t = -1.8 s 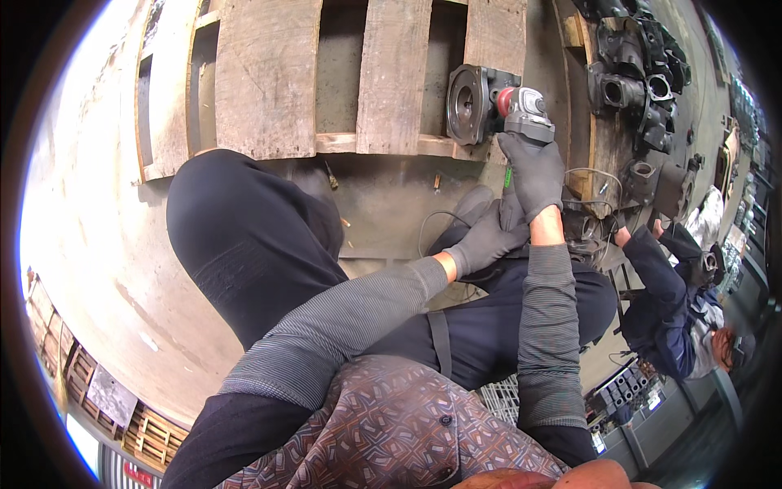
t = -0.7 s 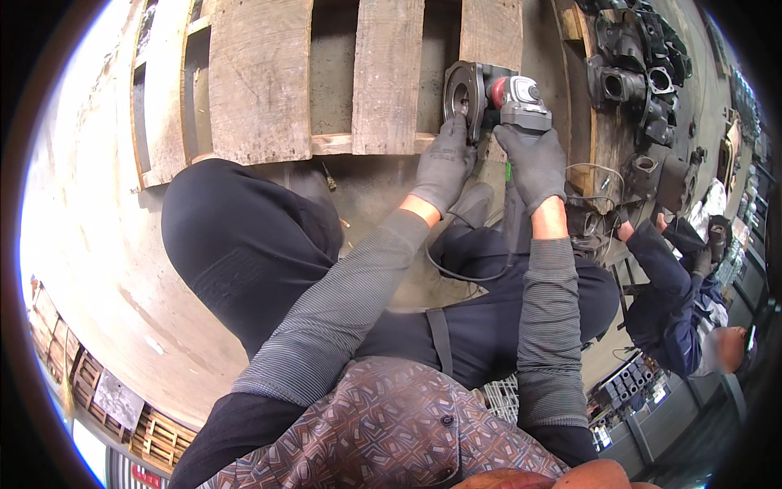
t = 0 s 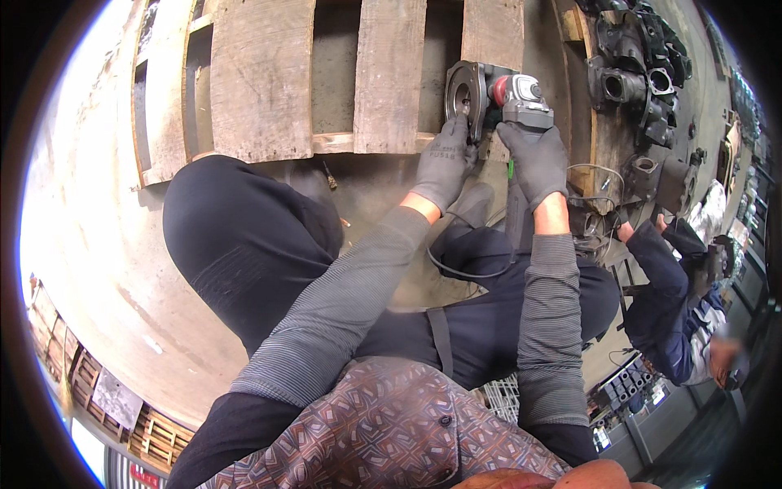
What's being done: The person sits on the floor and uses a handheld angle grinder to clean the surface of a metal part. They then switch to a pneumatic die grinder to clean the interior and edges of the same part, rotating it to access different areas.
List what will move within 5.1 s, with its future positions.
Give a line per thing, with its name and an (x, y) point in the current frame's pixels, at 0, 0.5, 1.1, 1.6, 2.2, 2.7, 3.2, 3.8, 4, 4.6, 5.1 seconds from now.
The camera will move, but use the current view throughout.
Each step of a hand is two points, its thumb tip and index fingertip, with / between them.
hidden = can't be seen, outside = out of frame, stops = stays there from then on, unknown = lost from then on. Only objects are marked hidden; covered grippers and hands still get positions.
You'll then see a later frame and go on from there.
angle grinder with red cup brush: (523, 149) (523, 152) (523, 153) (521, 157) (535, 160) (523, 156) (523, 153) (525, 152) (528, 150) (528, 153) (515, 164)
right hand: (497, 132)/(529, 134) (504, 134)/(529, 134) (501, 133)/(529, 133) (501, 138)/(533, 136) (516, 138)/(541, 140) (505, 138)/(532, 135) (504, 137)/(527, 133) (505, 135)/(532, 136) (509, 129)/(534, 130) (509, 130)/(536, 131) (491, 148)/(528, 142)

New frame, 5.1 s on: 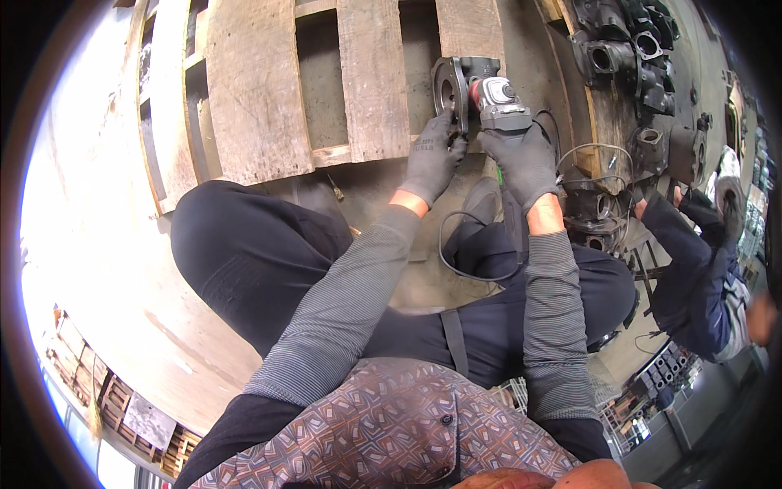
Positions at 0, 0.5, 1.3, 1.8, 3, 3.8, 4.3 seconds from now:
dark cast metal housing with flange: (463, 92) (462, 92) (463, 91) (463, 91) (477, 113) (461, 91) (460, 89)
angle grinder with red cup brush: (510, 153) (509, 156) (508, 158) (507, 160) (568, 152) (510, 142) (506, 144)
right hand: (482, 140)/(521, 129) (485, 141)/(519, 133) (483, 146)/(517, 138) (482, 147)/(520, 133) (567, 123)/(568, 116) (482, 129)/(518, 121) (479, 133)/(518, 125)

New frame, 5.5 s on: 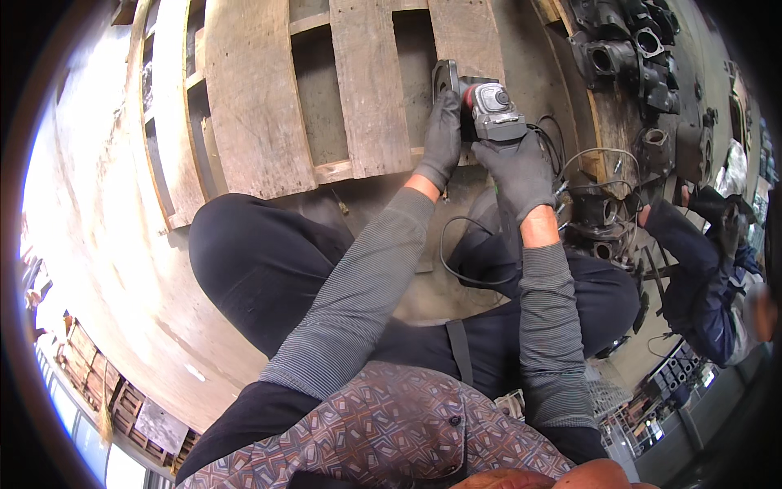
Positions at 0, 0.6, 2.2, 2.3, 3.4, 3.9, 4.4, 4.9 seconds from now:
dark cast metal housing with flange: (459, 100) (459, 100) (459, 99) (459, 99) (456, 99) (494, 116) stops
angle grinder with red cup brush: (505, 156) (505, 157) (508, 160) (507, 160) (688, 239) (657, 208) (655, 238) (571, 241)
left hand: (451, 95)/(453, 94) (453, 97)/(452, 92) (450, 95)/(453, 94) (450, 96)/(453, 94) (449, 85)/(444, 84) (604, 201)/(609, 151) (602, 235)/(601, 205) (492, 144)/(489, 114)
right hand: (478, 146)/(512, 138) (478, 150)/(516, 140) (479, 151)/(517, 143) (479, 150)/(517, 141) (722, 221)/(698, 191) (679, 200)/(673, 186) (663, 226)/(650, 186) (543, 234)/(548, 229)

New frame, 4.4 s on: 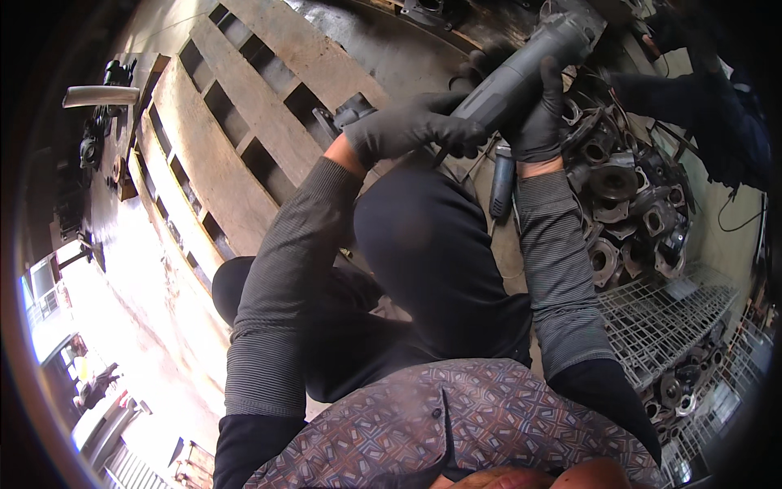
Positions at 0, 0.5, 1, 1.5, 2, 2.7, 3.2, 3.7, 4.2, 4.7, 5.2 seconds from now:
dark cast metal housing with flange: (347, 119) (347, 119) (347, 119) (347, 119) (347, 119) (347, 119) (352, 119) (357, 120) (361, 120) (363, 119) (364, 114)
angle grinder with red cup brush: (519, 81) (529, 162) (482, 147) (429, 106) stops
left hand: (474, 130)/(479, 108) (323, 148)/(326, 129) (316, 185)/(307, 159) (337, 175)/(322, 145) (338, 176)/(325, 148) (320, 139)/(311, 138) (359, 141)/(354, 132) (361, 136)/(357, 130) (355, 147)/(355, 143) (353, 146)/(355, 144) (357, 131)/(360, 131)
right hand: (542, 64)/(502, 49) (509, 176)/(520, 168) (469, 165)/(493, 151) (433, 115)/(440, 100) (433, 128)/(438, 117) (469, 116)/(473, 102) (238, 113)/(257, 91) (256, 138)/(270, 116) (252, 148)/(261, 129) (259, 141)/(267, 127) (267, 141)/(271, 128)

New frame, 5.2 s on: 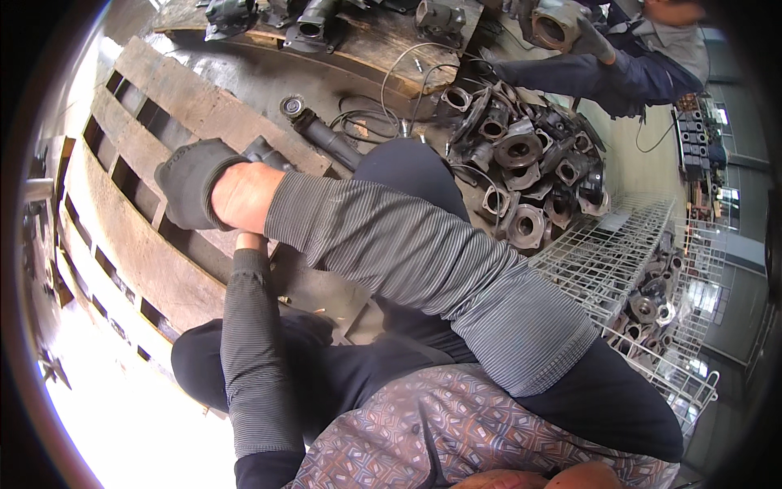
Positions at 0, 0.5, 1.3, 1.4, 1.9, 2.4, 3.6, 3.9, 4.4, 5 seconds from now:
dark cast metal housing with flange: (265, 156) (241, 184) (191, 258) (192, 261) (235, 233) (230, 216) (268, 193) (270, 202) (283, 207) (289, 202)
left hand: (262, 176)/(264, 175) (239, 191)/(246, 191) (163, 268)/(177, 246) (165, 267)/(183, 251) (195, 236)/(214, 226) (262, 206)/(248, 210) (251, 209)/(250, 207) (256, 219)/(254, 220) (279, 233)/(274, 239) (275, 221)/(266, 216)
right hand: (181, 205)/(181, 192) (170, 193)/(175, 175) (207, 220)/(207, 203) (212, 234)/(205, 208) (251, 209)/(239, 189) (235, 192)/(252, 195) (270, 167)/(275, 166) (271, 169)/(274, 167) (263, 206)/(252, 207) (278, 154)/(286, 140)

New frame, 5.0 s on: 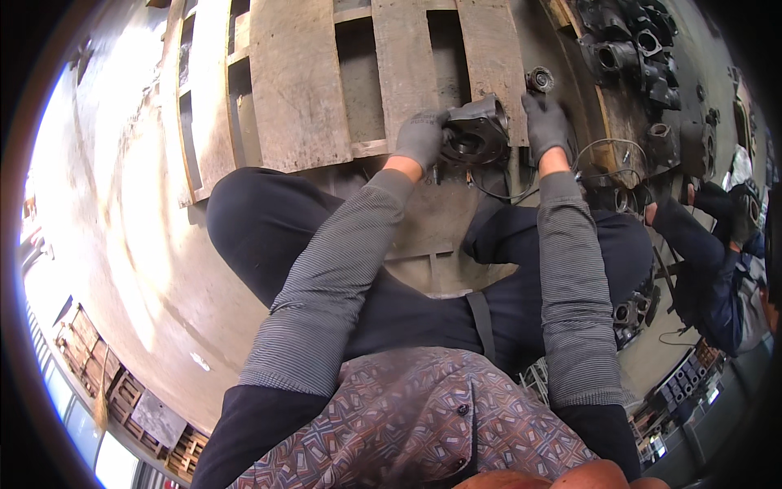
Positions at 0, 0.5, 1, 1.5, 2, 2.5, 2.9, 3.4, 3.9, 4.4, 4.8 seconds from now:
dark cast metal housing with flange: (475, 132) (466, 120) (458, 110) (452, 107) (472, 97) stops
dark gray die grinder with wire brush: hidden hidden hidden hidden (553, 221) (553, 221) (553, 221) (554, 216) (626, 242) (653, 134) (570, 75)
left hand: (452, 131)/(446, 119) (448, 117)/(433, 125) (431, 114)/(435, 107) (435, 111)/(433, 112) (416, 77)/(398, 66) (338, 95)/(343, 75) (319, 115)/(323, 82) (331, 134)/(331, 102) (575, 196)/(587, 160) (679, 136)/(673, 132) (549, 41)/(583, 55)
right hand: (509, 97)/(518, 93) (494, 112)/(498, 106) (473, 98)/(475, 89) (482, 97)/(489, 94) (640, 175)/(655, 154) (552, 265)/(548, 266) (531, 246)/(532, 244) (526, 220)/(532, 222) (586, 257)/(607, 252) (676, 209)/(722, 198) (626, 167)/(614, 143)

